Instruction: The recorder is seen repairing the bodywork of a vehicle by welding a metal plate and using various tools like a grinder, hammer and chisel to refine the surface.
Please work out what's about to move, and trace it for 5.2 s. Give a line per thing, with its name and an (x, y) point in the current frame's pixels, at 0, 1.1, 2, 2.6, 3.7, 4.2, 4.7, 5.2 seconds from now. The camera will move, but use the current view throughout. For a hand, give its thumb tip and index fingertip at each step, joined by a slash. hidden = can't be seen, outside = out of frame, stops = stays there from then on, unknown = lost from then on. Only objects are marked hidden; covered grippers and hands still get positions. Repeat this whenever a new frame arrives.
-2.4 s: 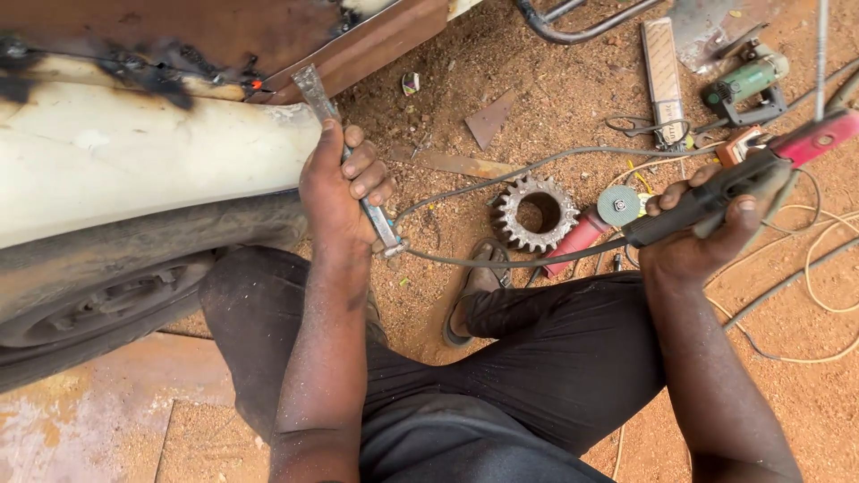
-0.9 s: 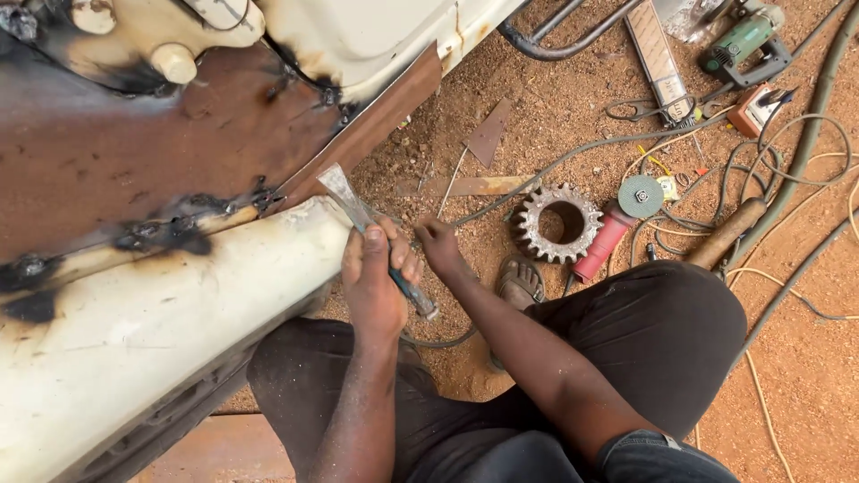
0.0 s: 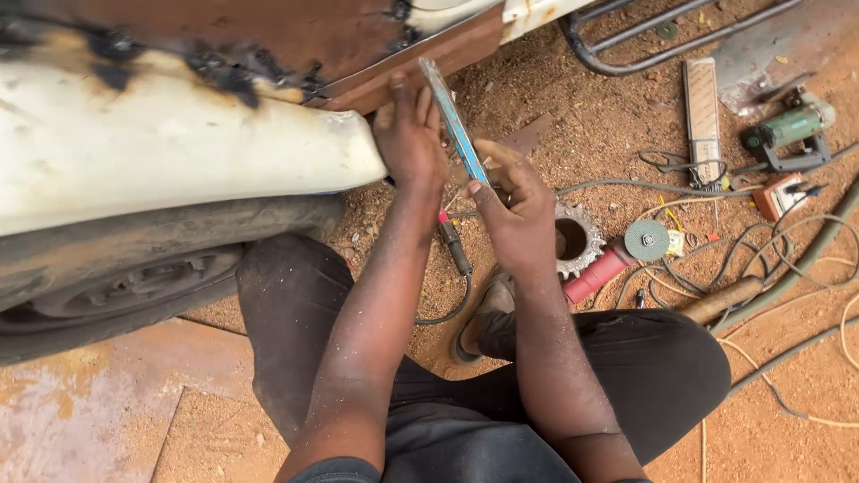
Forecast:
blue steel chisel: (456, 127) (462, 105) (478, 109) (497, 112) (426, 130) (419, 167) (433, 179) (427, 161)
left hand: (395, 80)/(408, 78) (381, 83)/(397, 85) (397, 73)/(408, 72) (403, 69)/(415, 68) (417, 104)/(436, 92) (409, 131)/(430, 153) (417, 139)/(434, 160) (417, 130)/(434, 153)
right hand: (472, 184)/(482, 140) (479, 173)/(493, 134) (484, 165)/(490, 136) (506, 161)/(514, 127) (449, 178)/(457, 147) (432, 224)/(435, 207) (572, 262)/(551, 251) (439, 272)/(446, 267)

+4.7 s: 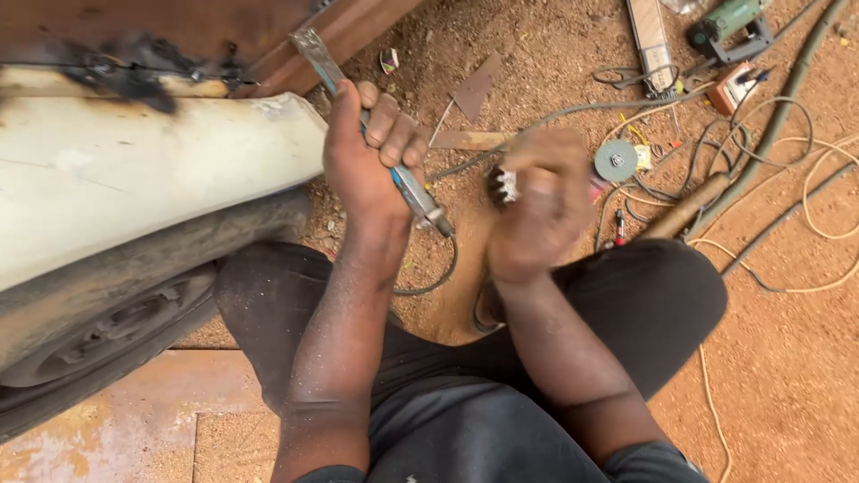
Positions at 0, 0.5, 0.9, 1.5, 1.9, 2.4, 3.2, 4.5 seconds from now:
blue steel chisel: (369, 127) (355, 106) (384, 125) (377, 132) (385, 125) (370, 140) (374, 129) (382, 121)
left hand: (340, 86)/(365, 106) (336, 72)/(361, 95) (369, 96)/(395, 117) (342, 97)/(380, 117) (356, 99)/(393, 121) (332, 107)/(369, 124) (339, 105)/(373, 125) (346, 74)/(377, 100)
right hand: (528, 177)/(505, 172) (378, 210)/(392, 209) (428, 199)/(434, 215) (581, 326)/(531, 305) (466, 171)/(459, 189) (460, 223)/(457, 234) (469, 171)/(462, 194) (469, 163)/(450, 175)

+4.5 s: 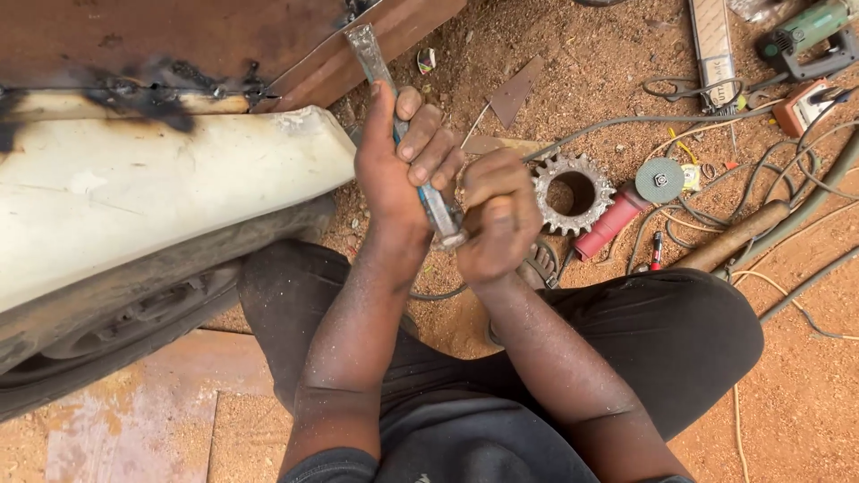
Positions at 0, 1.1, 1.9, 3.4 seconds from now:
blue steel chisel: (405, 137) (406, 128) (428, 110) (450, 73)
red and black welding electrode holder: hidden (443, 179) (456, 216) (456, 216)
left hand: (372, 88)/(402, 116) (377, 80)/(406, 109) (408, 78)/(433, 78) (346, 19)/(354, 4)
right hand: (493, 189)/(473, 197) (447, 201)/(455, 194) (434, 154)/(441, 134) (451, 140)/(466, 94)

